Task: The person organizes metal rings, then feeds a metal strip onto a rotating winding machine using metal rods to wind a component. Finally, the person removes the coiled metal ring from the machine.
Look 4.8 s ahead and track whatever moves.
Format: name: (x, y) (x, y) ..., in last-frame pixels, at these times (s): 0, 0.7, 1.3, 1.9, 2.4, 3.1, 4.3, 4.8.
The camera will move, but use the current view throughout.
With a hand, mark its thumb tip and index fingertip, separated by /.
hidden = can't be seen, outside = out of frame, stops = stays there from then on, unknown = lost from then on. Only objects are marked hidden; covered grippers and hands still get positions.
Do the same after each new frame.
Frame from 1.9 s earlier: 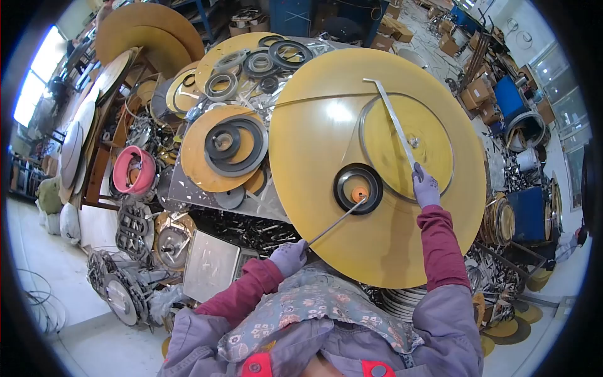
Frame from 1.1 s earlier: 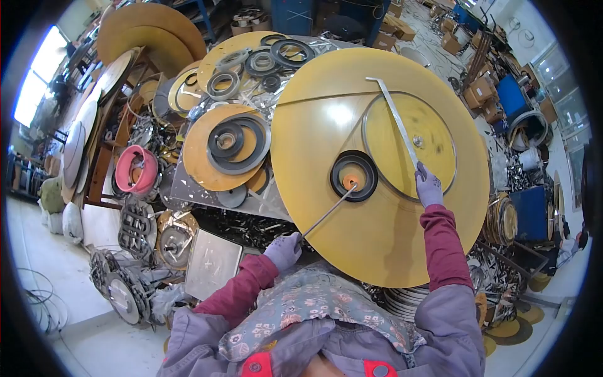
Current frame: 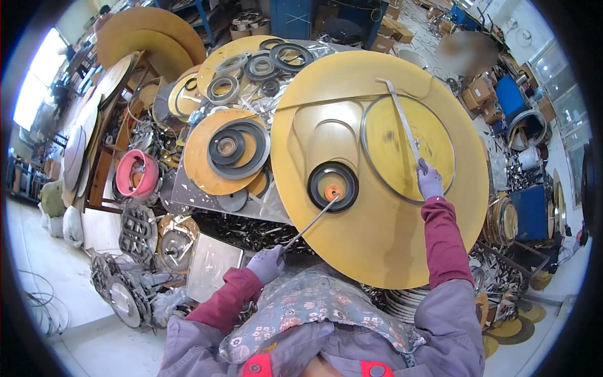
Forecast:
flat metal bar with hooked end: (405, 125) (391, 115) (395, 120) (419, 126) (429, 121) (399, 116) (399, 116) (411, 122)
thin metal rod with dark handle: (310, 224) (300, 217) (325, 213) (325, 201) (323, 202) (320, 190) (320, 190) (322, 201)
black coil of metal strip: (333, 186) (324, 180) (347, 176) (345, 166) (345, 166) (342, 155) (345, 155) (345, 166)
small orange disc: (334, 193) (323, 187) (349, 183) (348, 171) (347, 173) (342, 160) (343, 162) (346, 170)
left hand: (283, 260)/(280, 256) (274, 254)/(273, 252) (296, 245)/(294, 243) (296, 233)/(294, 230) (295, 235)/(294, 231) (295, 224)/(291, 222) (293, 222)/(290, 220) (295, 233)/(293, 231)
right hand: (420, 169)/(422, 161) (403, 161)/(404, 153) (411, 165)/(412, 156) (428, 166)/(430, 159) (429, 159)/(431, 152) (412, 159)/(413, 151) (416, 160)/(417, 152) (426, 163)/(428, 155)

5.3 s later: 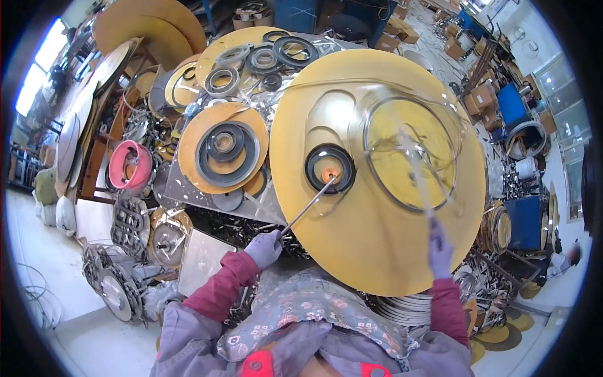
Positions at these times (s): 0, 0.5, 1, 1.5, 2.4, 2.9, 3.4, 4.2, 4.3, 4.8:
flat metal bar with hooked end: (421, 184) (377, 148) (397, 153) (414, 158) (490, 191) (507, 191) (522, 192) (228, 112) (223, 124) (198, 208)
thin metal rod with dark handle: (308, 205) (300, 204) (310, 211) (306, 200) (310, 232) (316, 227) (317, 229) (326, 226) (325, 225) (318, 220)
black coil of metal strip: (330, 169) (327, 166) (334, 177) (329, 165) (334, 195) (339, 188) (344, 191) (335, 184) (339, 183) hidden
small orange disc: (331, 175) (325, 173) (335, 183) (330, 171) (338, 202) (340, 195) (346, 197) (343, 189) (342, 189) hidden
left hand: (280, 244)/(279, 242) (274, 241)/(273, 240) (279, 247)/(278, 245) (280, 240)/(278, 238) (280, 266)/(277, 264) (288, 266)/(286, 263) (287, 259)/(284, 256) (298, 260)/(298, 250) (296, 259)/(298, 249) (294, 251)/(293, 245)
right hand: (432, 237)/(435, 221) (422, 201)/(424, 182) (504, 269)/(508, 270) (462, 202)/(462, 189) (492, 226)/(497, 217) (495, 205)/(502, 201) (498, 240)/(497, 237) (259, 89)/(259, 88) (295, 69)/(296, 68) (248, 174)/(237, 160)

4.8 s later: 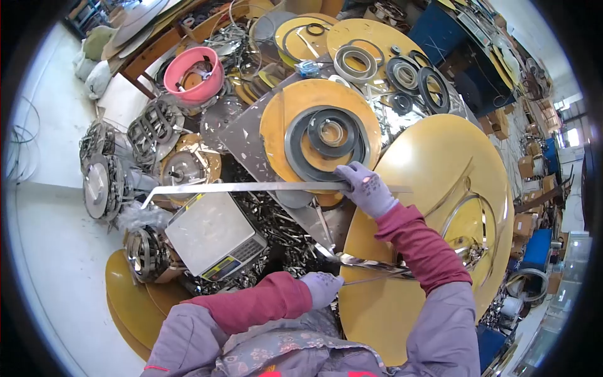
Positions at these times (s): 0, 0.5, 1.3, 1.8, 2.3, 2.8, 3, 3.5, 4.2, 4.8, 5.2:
flat metal bar with hooked end: (259, 187) (330, 162) (411, 137) (528, 228) (513, 268) (476, 330) (469, 330) (452, 325) (527, 209) (496, 165) (510, 185)
thin metal rod with dark handle: (375, 278) (376, 275) (380, 282) (372, 291) (368, 271) (363, 240) (360, 229) (358, 258) hidden hidden hidden
black coil of metal strip: hidden hidden (416, 256) (410, 268) (412, 246) (406, 219) (404, 207) (400, 241) (405, 234) stops
small orange disc: hidden hidden (416, 262) (410, 276) (411, 252) (405, 227) (402, 214) (398, 249) (401, 245) stops
tangled shiny metal strip: (372, 264) (372, 264) (372, 264) (372, 264) (372, 264) (372, 264) (372, 264) (372, 264) (372, 264) (372, 264) (430, 254)
large grey coil of metal strip: (326, 146) (325, 121) (336, 134) stops
left hand: (333, 292)/(333, 285) (336, 287)/(336, 281) (345, 297)/(343, 290) (332, 308)/(330, 300) (330, 294)/(327, 287) (318, 265)/(317, 256) (317, 254)/(315, 247) (313, 276)/(313, 270) (225, 266)/(230, 253) (304, 277)/(306, 265) (428, 275)/(437, 268)
right hand: (342, 190)/(341, 168) (351, 159)/(357, 140) (464, 164)/(465, 154) (514, 277)/(516, 277) (499, 301)/(500, 301) (445, 360)/(441, 362) (432, 357)/(426, 359) (415, 351)/(408, 355) (502, 259)/(502, 258) (489, 211)/(490, 212) (498, 230)/(498, 230)

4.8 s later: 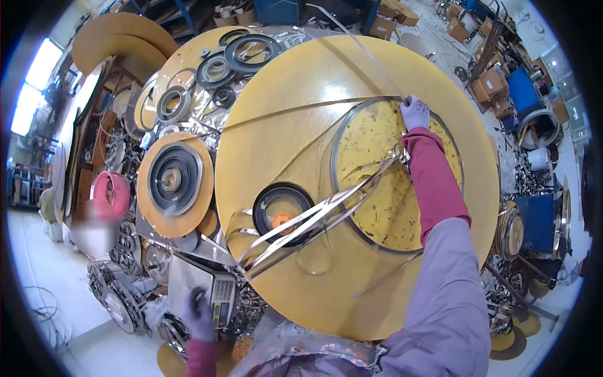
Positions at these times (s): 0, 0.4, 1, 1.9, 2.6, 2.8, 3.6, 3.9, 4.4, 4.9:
flat metal bar with hooked end: (367, 54) (404, 58) (451, 281) (435, 253) (415, 207) (419, 135) (530, 305) (465, 249) (470, 200) (202, 206)
thin metal rod with dark handle: hidden hidden (271, 309) hidden hidden hidden (171, 276) (248, 195) (205, 307) (183, 284)
black coil of metal strip: (284, 214) (284, 214) (284, 214) (284, 214) (284, 214) (284, 214) (284, 214) (284, 214) (271, 243) (256, 264)
tangled shiny metal strip: (311, 219) (311, 220) (301, 272) (224, 260) (220, 315) hidden hidden hidden hidden hidden
left hand: (205, 302)/(202, 292) (335, 239)/(341, 227) (231, 330)/(234, 322) (163, 336)/(162, 334) (162, 341)/(157, 339) (154, 331)/(147, 325) (181, 299)/(177, 292) (229, 229)/(221, 214) (204, 341)/(199, 335) (190, 333)/(182, 325)
right hand: (402, 104)/(407, 104) (432, 115)/(434, 114) (415, 333)/(417, 330) (404, 326)/(414, 316) (412, 294)/(427, 283) (424, 224)/(443, 210) (493, 342)/(492, 345) (432, 322)/(434, 316) (424, 284)/(428, 274) (261, 260)/(273, 246)

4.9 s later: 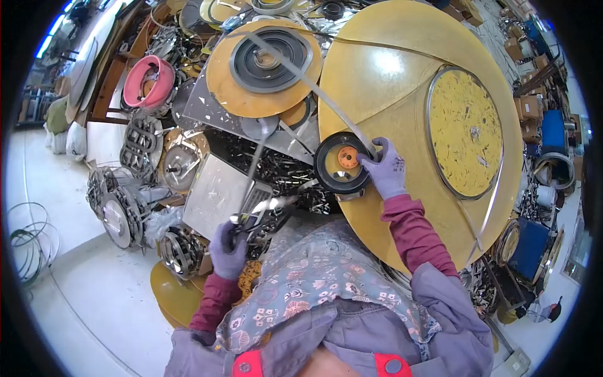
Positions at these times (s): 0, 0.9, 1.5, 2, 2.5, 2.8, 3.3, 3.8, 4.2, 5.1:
flat metal bar with hooked end: (311, 87) (385, 22) (491, 155) (516, 242) (504, 221) (476, 273) (467, 278) (456, 226) (450, 221) (457, 120)
thin metal rod with dark handle: (254, 170) (288, 153) (312, 142) (344, 161) (356, 165) (356, 153) (365, 115) (362, 124) (354, 130) (352, 98)
black coil of metal strip: (344, 163) (392, 137) (392, 137) (392, 137) (391, 134) (389, 120) (386, 96) (397, 95) (381, 95) (380, 67)
small orange disc: (349, 157) (349, 157) (349, 157) (349, 157) (374, 121) (381, 110) (383, 91) (384, 98) (374, 100) (365, 70)
left hand: (242, 236)/(235, 223) (196, 281)/(193, 278) (309, 208)/(305, 186) (309, 209)/(311, 191) (321, 206)/(327, 189) (325, 193)/(329, 178) (333, 153)/(332, 141) (331, 159)/(326, 159) (325, 171)/(320, 171) (328, 140)/(322, 142)
right hand: (361, 156)/(375, 145) (411, 45)/(409, 39) (508, 212)/(510, 213) (490, 279)/(489, 279) (490, 267)/(493, 263) (461, 331)/(465, 328) (449, 337)/(454, 334) (458, 302)/(467, 292) (460, 296)/(466, 286) (473, 198)/(478, 190)

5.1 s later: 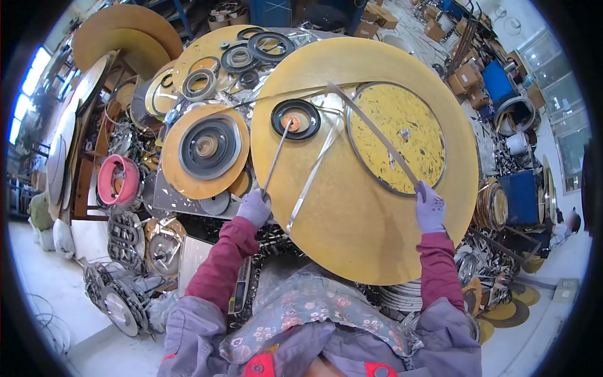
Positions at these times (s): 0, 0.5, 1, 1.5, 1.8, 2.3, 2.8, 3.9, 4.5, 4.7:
flat metal bar with hooked end: (377, 133) (401, 127) (362, 155) (404, 130) (383, 147) (387, 238) (413, 225) (390, 105) (379, 105) (379, 106)
thin metal rod with dark handle: (277, 156) (275, 160) (260, 152) (261, 151) (259, 154) (260, 146) (269, 138) (306, 165) (305, 178) (308, 182)
black coil of metal strip: (296, 119) (295, 121) (283, 123) (276, 124) (276, 127) (277, 121) (282, 107) (325, 129) (328, 139) (327, 145)
small orange disc: (291, 123) (291, 126) (278, 122) (277, 121) (277, 122) (278, 117) (286, 110) (326, 136) (323, 146) (329, 151)
left hand: (269, 198)/(266, 201) (265, 200)/(263, 201) (249, 195)/(245, 198) (250, 191)/(248, 196) (247, 193)/(244, 196) (246, 188)/(243, 189) (256, 178)/(254, 180) (288, 205)/(284, 208) (289, 223)/(284, 223) (288, 224)/(283, 224)
right hand: (420, 192)/(422, 183) (435, 185)/(438, 175) (424, 210)/(424, 200) (437, 189)/(438, 181) (431, 204)/(431, 196) (442, 283)/(443, 277) (443, 287)/(445, 283) (405, 156)/(406, 147) (400, 157)/(401, 145) (400, 157)/(401, 146)

